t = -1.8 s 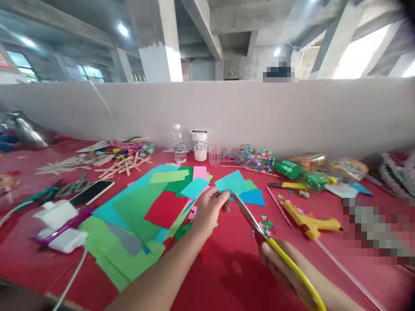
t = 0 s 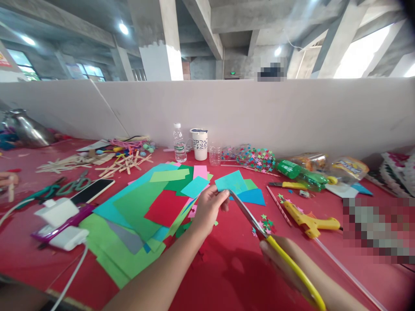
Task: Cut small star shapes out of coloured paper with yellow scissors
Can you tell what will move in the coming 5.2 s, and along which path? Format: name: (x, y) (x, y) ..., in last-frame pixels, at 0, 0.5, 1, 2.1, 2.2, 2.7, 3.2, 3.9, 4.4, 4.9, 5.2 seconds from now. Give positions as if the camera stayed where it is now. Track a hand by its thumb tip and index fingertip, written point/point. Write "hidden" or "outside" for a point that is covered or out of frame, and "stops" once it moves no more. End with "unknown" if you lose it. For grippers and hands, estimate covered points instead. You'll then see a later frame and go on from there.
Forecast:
right hand: (253, 242)/(272, 261) (261, 239)/(269, 262) (264, 240)/(271, 262) (254, 236)/(264, 262) (255, 236)/(266, 262) (258, 234)/(267, 260) unknown

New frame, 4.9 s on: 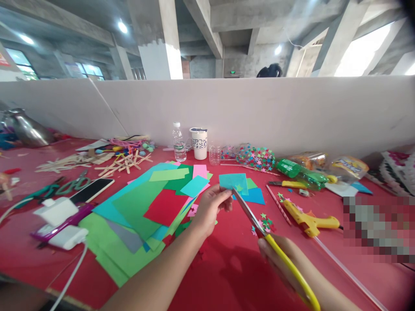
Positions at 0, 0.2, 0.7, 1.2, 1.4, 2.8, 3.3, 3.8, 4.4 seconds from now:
right hand: (252, 239)/(266, 259) (251, 240)/(267, 259) (261, 240)/(266, 263) (262, 240)/(264, 263) (262, 238)/(267, 263) (255, 239)/(272, 260) (259, 236)/(269, 261) (261, 237)/(266, 260) (252, 234)/(260, 261)

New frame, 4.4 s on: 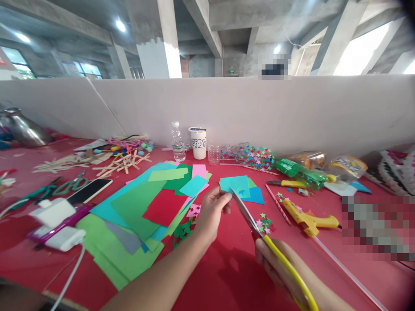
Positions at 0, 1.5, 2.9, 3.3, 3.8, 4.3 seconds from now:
left hand: (232, 194)/(231, 201) (230, 193)/(230, 196) (225, 188)/(224, 192) stops
right hand: (251, 234)/(259, 262) (251, 236)/(262, 260) (257, 243)/(266, 262) (261, 240)/(267, 261) (254, 236)/(266, 262) (250, 239)/(268, 259)

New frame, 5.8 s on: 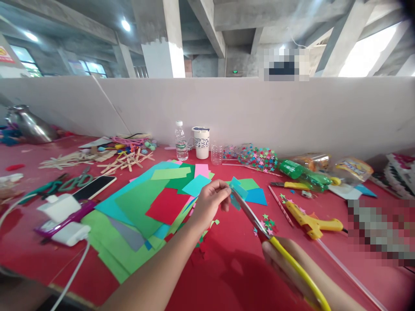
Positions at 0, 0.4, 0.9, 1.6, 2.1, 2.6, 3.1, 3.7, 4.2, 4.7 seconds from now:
yellow-handled scissors: (274, 241) (274, 241) (273, 241) (274, 242) (273, 243) (272, 243) (271, 243) (271, 242) (295, 229) (291, 231)
small turquoise paper with star cut-outs: (237, 193) (237, 193) (237, 192) (244, 192) (245, 193) (246, 193) (246, 192) (245, 192) (251, 210) (256, 241)
left hand: (231, 189)/(230, 193) (231, 189)/(230, 194) (231, 189)/(230, 193) (235, 192)/(235, 196) (236, 193)/(234, 196) (237, 194)/(236, 197) (236, 192)/(235, 196) (236, 193)/(234, 196) (244, 204)/(240, 209) (257, 232)/(255, 233)
right hand: (256, 241)/(271, 263) (256, 240)/(273, 262) (259, 240)/(272, 262) (264, 240)/(266, 263) (263, 243)/(269, 264) (259, 239)/(265, 263) (254, 240)/(269, 262) (252, 242)/(269, 260) (278, 222)/(277, 238) (270, 227)/(279, 238)

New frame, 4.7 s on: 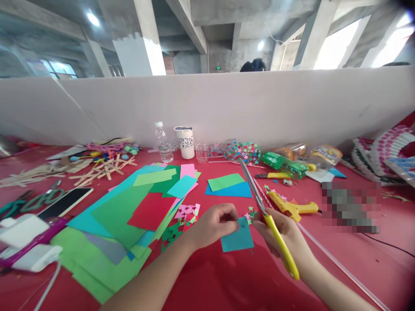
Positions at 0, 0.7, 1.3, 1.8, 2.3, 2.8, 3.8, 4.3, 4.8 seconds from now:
yellow-handled scissors: (269, 221) (262, 223) (256, 232) stops
small turquoise paper with star cut-outs: (237, 236) (240, 238) (217, 215) (213, 211) (211, 211) stops
left hand: (238, 227)/(236, 228) (245, 228)/(244, 228) (218, 202)/(218, 205) (216, 198)/(214, 202) stops
right hand: (250, 221)/(259, 229) (247, 227)/(256, 234) (248, 239)/(263, 256) (246, 242)/(257, 255) (245, 245)/(257, 257) (245, 241)/(262, 259) (243, 237)/(257, 256) (243, 236)/(260, 255) (243, 236)/(261, 253)

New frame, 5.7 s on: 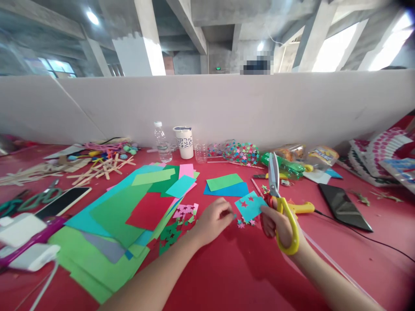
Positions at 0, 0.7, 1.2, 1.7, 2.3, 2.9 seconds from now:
yellow-handled scissors: (281, 205) (274, 204) (266, 210) (258, 215) (251, 226) (253, 226)
small turquoise paper with star cut-outs: (251, 206) (248, 208) (241, 219) (227, 196) (207, 185) (212, 187)
left hand: (233, 215)/(233, 221) (234, 218)/(240, 218) (239, 223)/(240, 220) (230, 204)/(232, 215) (213, 189)/(215, 195) (218, 194)/(218, 197)
right hand: (260, 206)/(272, 223) (258, 208)/(269, 222) (253, 217)/(259, 223) (245, 219)/(255, 227) (239, 231)/(255, 241) (240, 230)/(254, 244)

